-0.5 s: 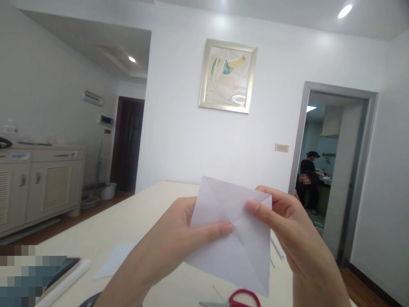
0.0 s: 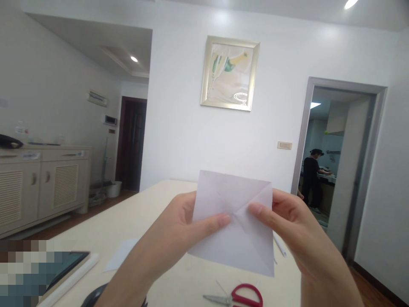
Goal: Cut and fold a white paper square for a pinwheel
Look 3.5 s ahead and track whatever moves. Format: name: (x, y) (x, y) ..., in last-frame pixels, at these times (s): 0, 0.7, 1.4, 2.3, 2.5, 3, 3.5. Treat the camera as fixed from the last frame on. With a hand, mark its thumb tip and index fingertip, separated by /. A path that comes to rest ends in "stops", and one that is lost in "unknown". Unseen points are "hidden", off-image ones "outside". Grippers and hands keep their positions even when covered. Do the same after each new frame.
white paper square with diagonal creases: (235, 218) (251, 216) (259, 215) (246, 225) (242, 219) (227, 217) (222, 217)
left hand: (228, 222)/(234, 199) (226, 239)/(245, 215) (230, 253)/(243, 247) (237, 225)/(244, 218) (232, 212)/(243, 204) (219, 192)/(233, 182) (225, 208)/(226, 180)
right hand: (251, 204)/(240, 196) (270, 197)/(256, 189) (278, 195)/(266, 186) (252, 215)/(246, 209) (253, 222)/(249, 219) (252, 214)/(227, 202) (241, 271)/(219, 199)

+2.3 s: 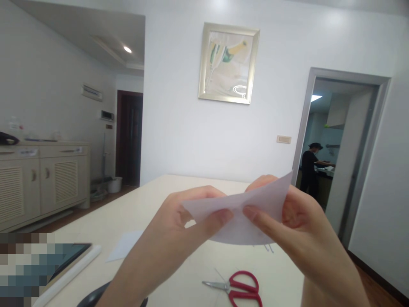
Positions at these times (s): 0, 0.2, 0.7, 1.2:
white paper square with diagonal creases: (239, 215) (235, 209) (220, 207) (214, 207)
left hand: (230, 215)/(237, 208) (225, 203)/(236, 195) (212, 183)/(227, 174) (218, 198)/(219, 171)
right hand: (245, 206)/(239, 200) (246, 212)/(240, 208) (245, 204)/(219, 192) (230, 257)/(211, 189)

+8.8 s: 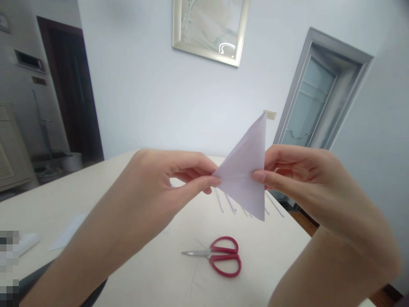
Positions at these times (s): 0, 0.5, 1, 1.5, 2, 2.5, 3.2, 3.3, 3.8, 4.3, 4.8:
white paper square with diagonal creases: (247, 172) (248, 174) (240, 176) (241, 185) (234, 192) (226, 205) (218, 194) (219, 198) (215, 195) (209, 183) (195, 180)
left hand: (222, 185)/(227, 180) (217, 184)/(227, 179) (217, 183)/(219, 190) (213, 192)/(221, 200) (216, 183)/(214, 198) (210, 194)/(212, 213) (197, 193)/(209, 196) (202, 199)/(219, 193) (217, 173)/(214, 189) (202, 176)/(203, 191) (217, 172)/(214, 181)
right hand: (251, 176)/(255, 185) (253, 176)/(258, 188) (248, 171)/(253, 184) (235, 172)/(241, 181) (233, 159)/(241, 174) (227, 159)/(233, 176) (224, 176)/(233, 205) (225, 179)/(244, 209) (227, 181)/(229, 193) (242, 174)/(243, 180) (231, 180)/(229, 186)

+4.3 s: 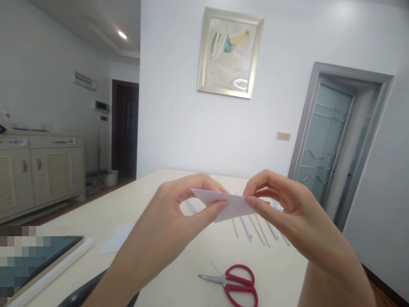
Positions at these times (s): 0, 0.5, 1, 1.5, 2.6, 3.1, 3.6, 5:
white paper square with diagonal creases: (227, 206) (219, 204) (217, 199) (198, 182) (223, 205) (216, 204) (214, 197) (212, 228)
left hand: (223, 200)/(223, 211) (233, 199)/(231, 204) (223, 192)/(224, 199) (207, 172)/(205, 179) (230, 198)/(220, 207) (220, 193)/(225, 193) (220, 185)/(224, 187) (225, 217)/(225, 220)
right hand: (251, 199)/(250, 205) (242, 205)/(240, 209) (242, 194)/(241, 198) (260, 172)/(260, 174) (241, 181)/(216, 165) (213, 186)/(207, 177) (239, 164)/(208, 161) (237, 224)/(236, 230)

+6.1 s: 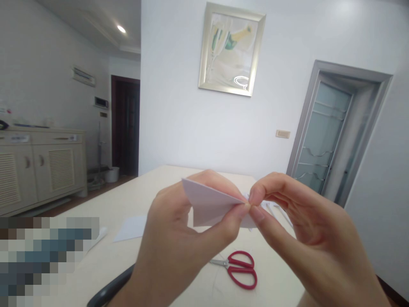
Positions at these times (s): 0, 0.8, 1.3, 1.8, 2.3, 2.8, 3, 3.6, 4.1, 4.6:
white paper square with diagonal creases: (219, 207) (201, 186) (220, 190) (239, 192) (238, 196) (232, 192) (236, 193) (242, 203) (243, 208) (247, 207)
left hand: (242, 204)/(242, 213) (219, 177)/(220, 189) (230, 182)/(234, 189) (207, 169)/(209, 172) (213, 193)/(224, 196) (208, 186)/(217, 189) (212, 189)/(221, 192) (230, 200)/(242, 203) (232, 203)/(244, 203) (232, 207)/(248, 207)
right hand: (253, 213)/(255, 215) (270, 193)/(273, 200) (262, 203)/(266, 201) (271, 187)/(274, 188) (257, 194)/(259, 195) (268, 190)/(271, 190) (261, 194)/(263, 194) (250, 202)/(251, 206) (251, 202)/(251, 204) (259, 205)/(257, 205)

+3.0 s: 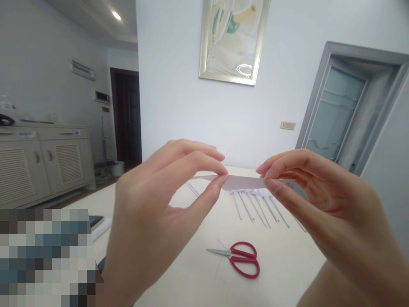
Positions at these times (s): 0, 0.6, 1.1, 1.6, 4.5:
white paper square with diagonal creases: (238, 182) (244, 193) (246, 198) (250, 197) (237, 177)
left hand: (211, 178)/(222, 181) (231, 190)/(245, 193) (234, 193)/(247, 193) (234, 198)/(251, 197) (216, 171)/(220, 175)
right hand: (267, 184)/(269, 183) (254, 192)/(255, 196) (255, 192)/(255, 194) (264, 195)/(262, 194) unknown

